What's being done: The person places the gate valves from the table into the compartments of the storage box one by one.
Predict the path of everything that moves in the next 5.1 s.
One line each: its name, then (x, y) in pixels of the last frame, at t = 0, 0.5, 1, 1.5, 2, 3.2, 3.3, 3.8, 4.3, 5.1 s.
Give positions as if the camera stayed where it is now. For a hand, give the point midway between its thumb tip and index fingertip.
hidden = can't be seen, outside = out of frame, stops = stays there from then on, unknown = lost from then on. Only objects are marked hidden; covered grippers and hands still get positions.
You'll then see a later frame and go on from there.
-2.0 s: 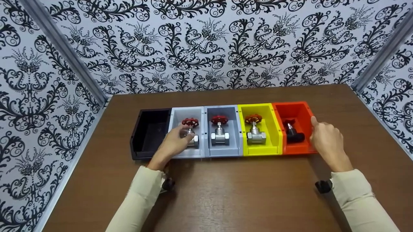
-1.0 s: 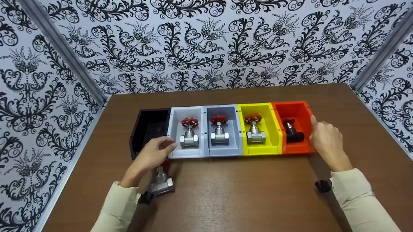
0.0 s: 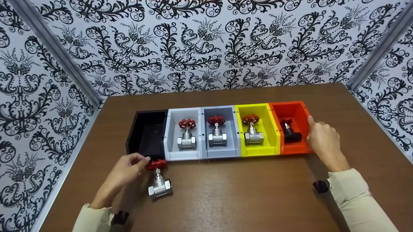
left hand: (150, 164) (152, 171) (156, 169) (158, 171) (165, 176) (166, 179) (165, 178) (165, 177) (164, 177) (160, 174)

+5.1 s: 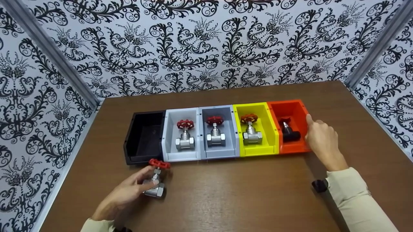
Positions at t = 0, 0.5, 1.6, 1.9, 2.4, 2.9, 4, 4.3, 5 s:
silver gate valve with red handwheel: (156, 179) (152, 178) (150, 177) (148, 174) (144, 168) (143, 159) (146, 146) (147, 143) (149, 137)
left hand: (159, 175) (155, 175) (153, 173) (151, 170) (146, 165) (145, 156) (146, 143) (147, 140) (149, 134)

